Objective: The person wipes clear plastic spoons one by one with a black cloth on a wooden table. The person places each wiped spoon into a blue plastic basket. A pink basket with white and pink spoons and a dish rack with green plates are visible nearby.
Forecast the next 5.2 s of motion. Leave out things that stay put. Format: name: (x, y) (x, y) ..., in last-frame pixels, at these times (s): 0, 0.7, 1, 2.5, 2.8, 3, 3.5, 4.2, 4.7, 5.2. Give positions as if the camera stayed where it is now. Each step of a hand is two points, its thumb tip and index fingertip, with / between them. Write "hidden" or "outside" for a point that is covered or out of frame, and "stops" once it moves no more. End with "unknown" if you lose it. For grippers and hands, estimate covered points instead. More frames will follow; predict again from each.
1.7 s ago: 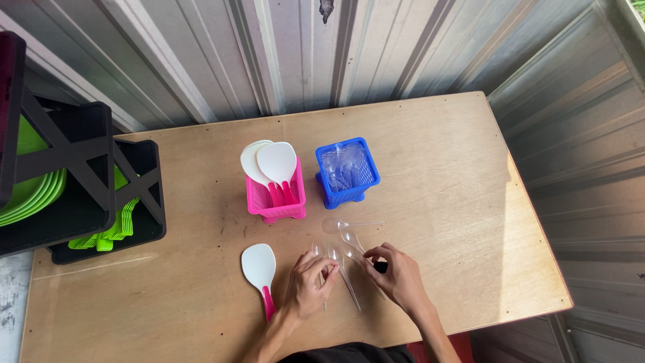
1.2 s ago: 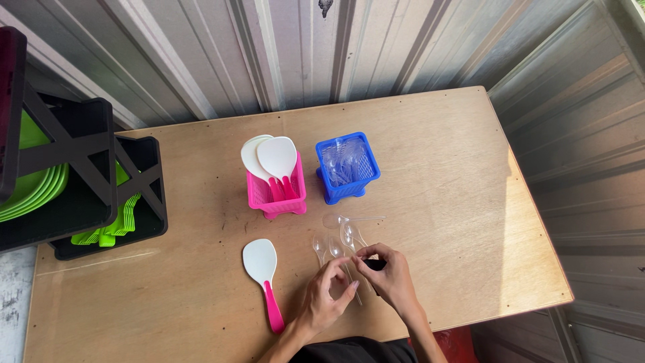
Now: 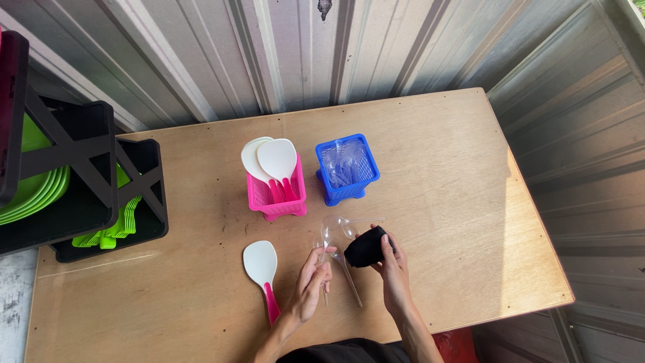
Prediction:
black cloth: (365, 248) (348, 248) (351, 251) (355, 237) (369, 224) (353, 233) (372, 221) (358, 235) (357, 231) (351, 233)
clear plastic spoon: (326, 249) (343, 246) (347, 245) (353, 249) (359, 246) (349, 247) (356, 252) (356, 250) (354, 250) (350, 247)
left hand: (326, 262)/(336, 250) (348, 261)/(354, 243) (354, 265)/(358, 252) (350, 267)/(355, 271) (349, 267)/(355, 272) (345, 265)/(351, 269) (347, 276)/(354, 280) (349, 271)/(355, 275) stops
right hand: (386, 236)/(372, 225) (350, 248)/(357, 236) (352, 249)/(348, 253) (362, 234)/(354, 237) (372, 224)/(373, 220) (355, 235)/(349, 230) (378, 221)/(375, 215) (368, 234)/(361, 234) (362, 231)/(358, 226) (355, 233)/(352, 231)

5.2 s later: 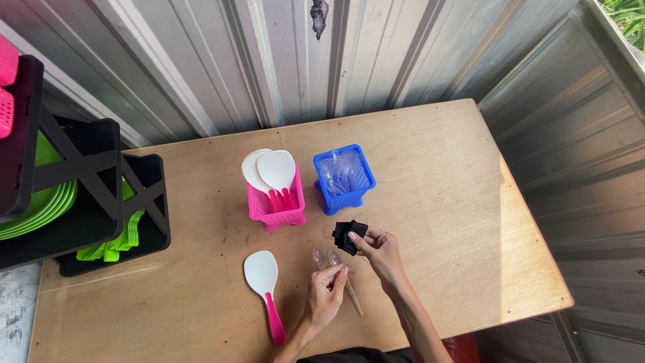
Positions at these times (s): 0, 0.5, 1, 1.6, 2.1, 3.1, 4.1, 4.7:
clear plastic spoon: (349, 250) (353, 233) (362, 229) (359, 228) (360, 227) (356, 228) (359, 232) (358, 247)
right hand: (353, 236)/(350, 234) (350, 242)/(345, 240) (359, 229)/(356, 228) (363, 232)/(347, 233) (365, 227)/(352, 226) (362, 229)/(347, 227) (367, 223)/(353, 223) (367, 226)/(358, 226)

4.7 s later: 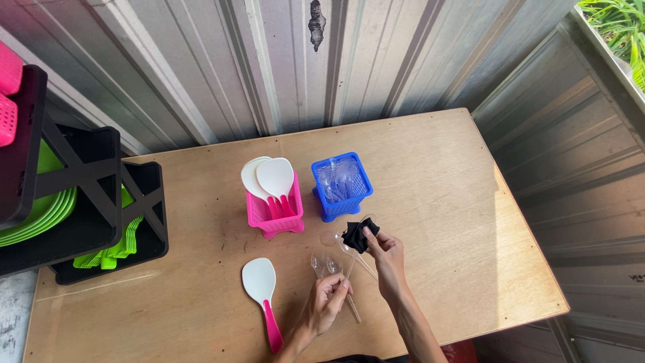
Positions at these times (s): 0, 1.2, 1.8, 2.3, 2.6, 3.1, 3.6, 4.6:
black cloth: (358, 234) (350, 232) (343, 236) (341, 236) (348, 227) (354, 225) (393, 221) (390, 185)
clear plastic spoon: (357, 251) (349, 247) (344, 246) (341, 250) (345, 251) (346, 251) (337, 252) (359, 166)
left hand: (348, 279)/(350, 290) (344, 269)/(353, 272) (341, 263)/(347, 269) (342, 263)/(349, 269) (344, 267)/(352, 271) (344, 267)/(352, 272) (334, 271)/(342, 272) (362, 171)/(361, 161)
right hand: (366, 230)/(356, 231) (357, 226)/(350, 232) (346, 238)/(342, 235) (344, 230)/(340, 233) (350, 226)/(349, 225) (359, 221)/(354, 225) (407, 215)/(394, 208) (372, 170)/(372, 161)

